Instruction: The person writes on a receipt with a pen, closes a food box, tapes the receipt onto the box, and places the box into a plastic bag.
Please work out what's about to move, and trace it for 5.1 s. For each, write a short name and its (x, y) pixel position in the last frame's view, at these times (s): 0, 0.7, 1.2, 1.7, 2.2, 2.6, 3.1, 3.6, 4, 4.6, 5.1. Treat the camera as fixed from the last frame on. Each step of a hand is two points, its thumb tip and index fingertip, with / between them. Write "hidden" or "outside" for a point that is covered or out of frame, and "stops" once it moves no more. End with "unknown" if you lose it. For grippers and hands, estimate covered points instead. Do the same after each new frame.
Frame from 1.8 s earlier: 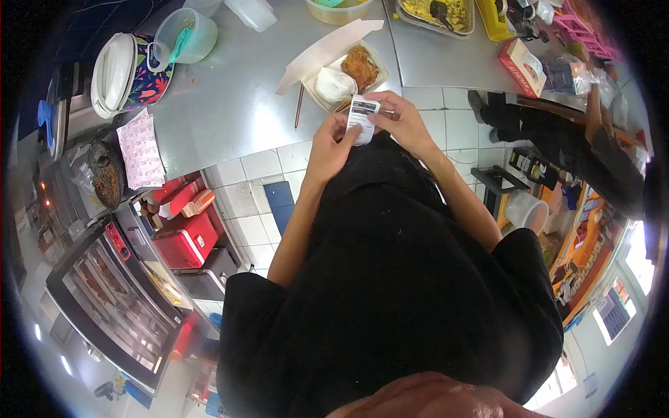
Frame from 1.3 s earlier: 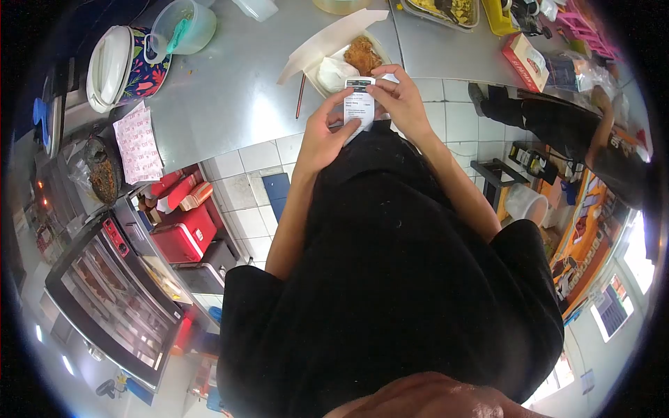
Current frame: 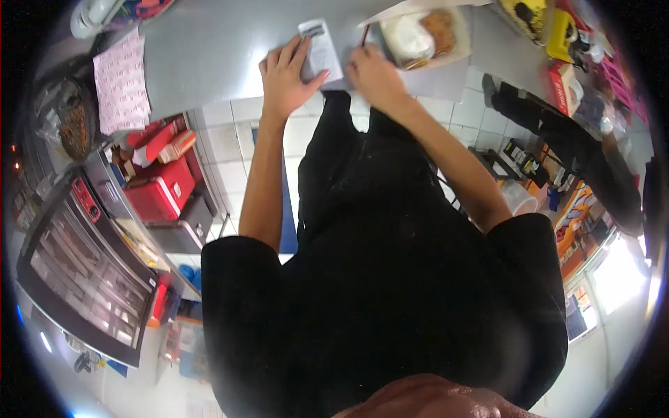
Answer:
thin red and black pen: (365, 37) (350, 50) (351, 45) (350, 70) (339, 77) (341, 76) (349, 75) (339, 73) (327, 74) (330, 75) (339, 80)
left hand: (324, 72)/(308, 40) (316, 77)/(300, 39) (321, 76)/(306, 41) (320, 76)/(296, 37) (319, 75)/(297, 37) (319, 73)/(296, 37) (320, 73)/(303, 39) (320, 70)/(294, 33) stops
right hand: (352, 68)/(355, 60) (354, 58)/(356, 50) (356, 63)/(360, 52) (326, 72)/(333, 69) (320, 70)/(325, 65) (326, 68)/(328, 62) (333, 69)/(331, 59) (320, 66)/(325, 62) (312, 67)/(315, 61) (313, 69)/(318, 63) (318, 70)/(323, 66)

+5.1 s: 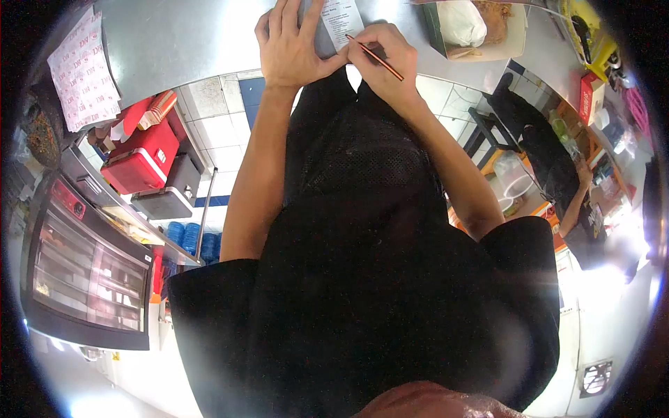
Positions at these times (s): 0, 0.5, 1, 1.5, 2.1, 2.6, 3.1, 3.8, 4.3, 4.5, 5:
white paper receipt: (341, 19) (342, 19) (341, 18) (343, 18) (365, 11) (314, 29) (393, 143) (412, 126) (409, 76) (423, 69) (435, 53)
thin red and black pen: (375, 57) (368, 59) (371, 57) (385, 59) hidden hidden hidden (430, 38) stops
small green sauce packet: hidden hidden hidden hidden hidden hidden hidden hidden hidden (545, 67) (445, 11)
left hand: (350, 43)/outside (349, 44)/outside (351, 46)/outside (352, 43)/outside (365, 26)/outside (333, 31)/(285, 20) (401, 146)/(376, 130) (416, 131)/(404, 109) (420, 87)/(414, 60) (426, 75)/(419, 41) (436, 68)/(431, 25)
right hand: (351, 43)/(359, 39) (349, 47)/(358, 43) (350, 47)/(359, 42) (362, 47)/(371, 45) (419, 66)/(424, 49) unknown

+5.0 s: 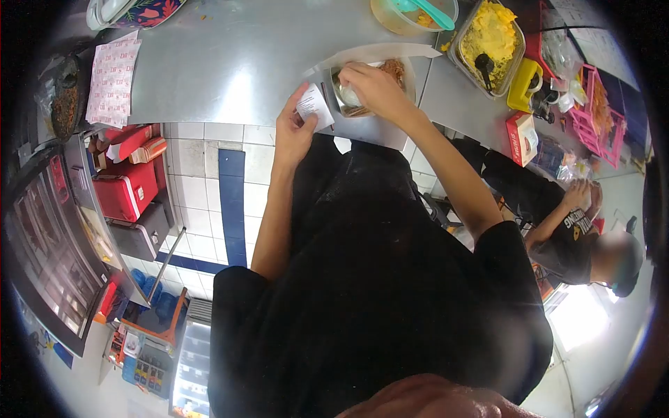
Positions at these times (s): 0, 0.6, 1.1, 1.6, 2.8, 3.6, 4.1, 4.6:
white paper receipt: (315, 107) (327, 106) (371, 124) (397, 122) (342, 118) (350, 134) (381, 125) (382, 126)
left hand: (315, 117)/(312, 87) (315, 117)/(315, 84) (363, 126)/(372, 101) (384, 127)/(387, 93) (358, 109)/(350, 107) (355, 116)/(354, 107) (371, 129)/(361, 92) (373, 131)/(363, 93)
right hand: (354, 86)/(347, 81) (485, 88)/(494, 81) (499, 81)/(502, 75) (507, 62)/(510, 58) stops

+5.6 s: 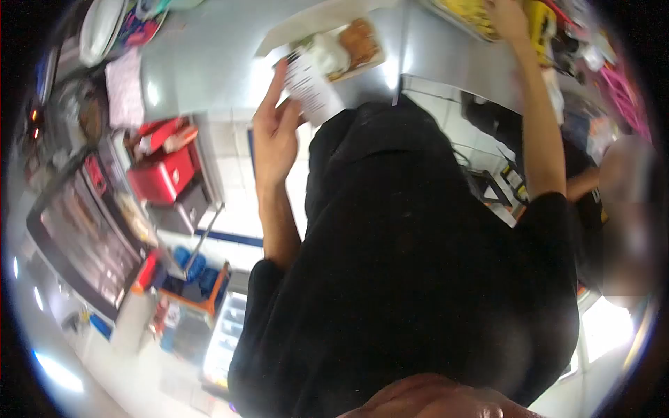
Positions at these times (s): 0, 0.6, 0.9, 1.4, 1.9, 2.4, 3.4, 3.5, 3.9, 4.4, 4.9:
white paper receipt: (309, 87) (444, 51) (446, 37) (447, 39) (448, 38) (447, 43) (261, 98) (257, 99) (242, 103) (244, 98) (252, 95)
black serving spoon: hidden outside outside outside outside outside (337, 29) (333, 32) (327, 34) (329, 33) (333, 31)
scoop of scrambled egg: hidden hidden hidden hidden (442, 3) outside (344, 35) (340, 38) (333, 33) (334, 34) (340, 36)
left hand: (294, 102)/(281, 63) (446, 38)/(434, 21) (445, 15)/(441, 25) (445, 16)/(444, 24) (445, 12)/(444, 22) (440, 26)/(441, 25) (249, 111)/(248, 77) (247, 112)/(245, 78) (224, 116)/(229, 81) (230, 112)/(231, 75) (236, 109)/(238, 71)
right hand: (486, 1)/outside outside outside outside outside outside (346, 45)/(348, 33) (345, 49)/(344, 37) (341, 60)/(329, 47) (350, 64)/(329, 46) (354, 65)/(330, 47)

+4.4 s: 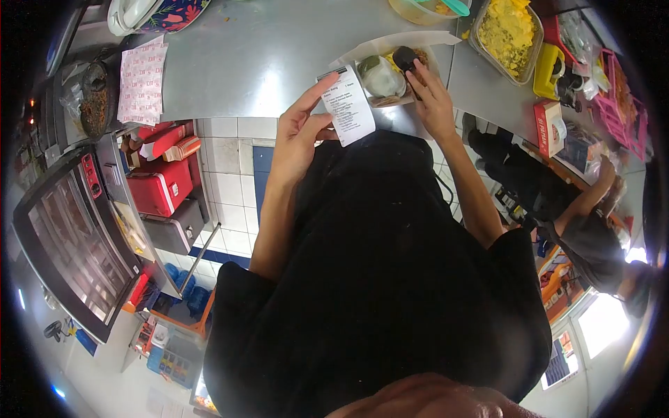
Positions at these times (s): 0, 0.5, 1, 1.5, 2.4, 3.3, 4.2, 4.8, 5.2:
white paper receipt: (348, 106) (357, 105) (360, 104) (359, 103) (297, 79) (321, 57) (377, 39) (372, 50) (391, 34)
red and white cardboard food box: (393, 73) (393, 73) (393, 73) (393, 73) (393, 73) (396, 70) (409, 74) stops
black serving spoon: (406, 60) (412, 59) (417, 56) (427, 54) (521, 43) stops
left hand: (328, 117)/(335, 77) (338, 115)/(344, 75) (340, 113)/(347, 73) (342, 117)/(347, 74) (292, 76)/(282, 61) (321, 49)/(314, 37) (384, 80)/(386, 47) (365, 81)/(381, 47) (407, 74)/(406, 33)
right hand: (417, 92)/(408, 73) (422, 93)/(410, 73) (423, 91)/(414, 71) (430, 81)/(429, 67) (511, 76)/(510, 74) (441, 44)/(447, 37) (440, 54)/(446, 51) (441, 52)/(440, 46) (447, 59)/(449, 56)

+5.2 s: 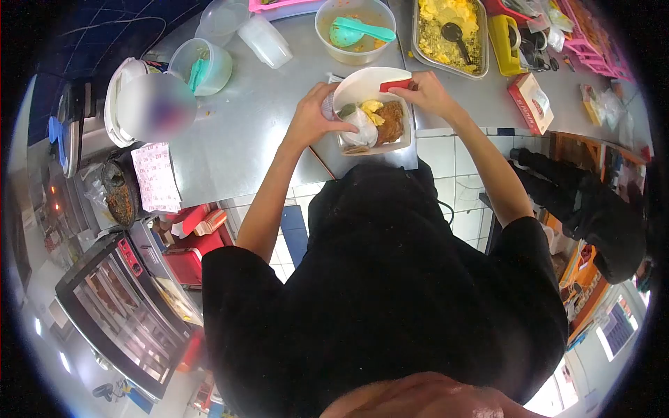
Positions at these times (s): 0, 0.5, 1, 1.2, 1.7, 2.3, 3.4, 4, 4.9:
white paper receipt: (330, 94) (332, 95) (344, 59) (349, 54) (360, 59) (346, 55) (335, 112) hidden hidden
red and white cardboard food box: (373, 118) (371, 119) (370, 111) (370, 112) (371, 115) (369, 115) (348, 112) (358, 115) (363, 125)
left hand: (356, 127)/(343, 88) (347, 99)/(344, 90) (341, 72)/(349, 63) (342, 70)/(352, 63) (365, 76)/(364, 75) (354, 79)/(356, 69) (407, 133)/(396, 130) (333, 105)/(328, 83) (328, 138)/(327, 109)
right hand: (393, 92)/(396, 86) (399, 93)/(402, 90) (404, 72)/(395, 64) (411, 77)/(398, 67) (407, 78)/(399, 67) (418, 78)/(412, 67) (403, 124)/(403, 121) (403, 124)/(407, 99) (405, 133)/(405, 106)

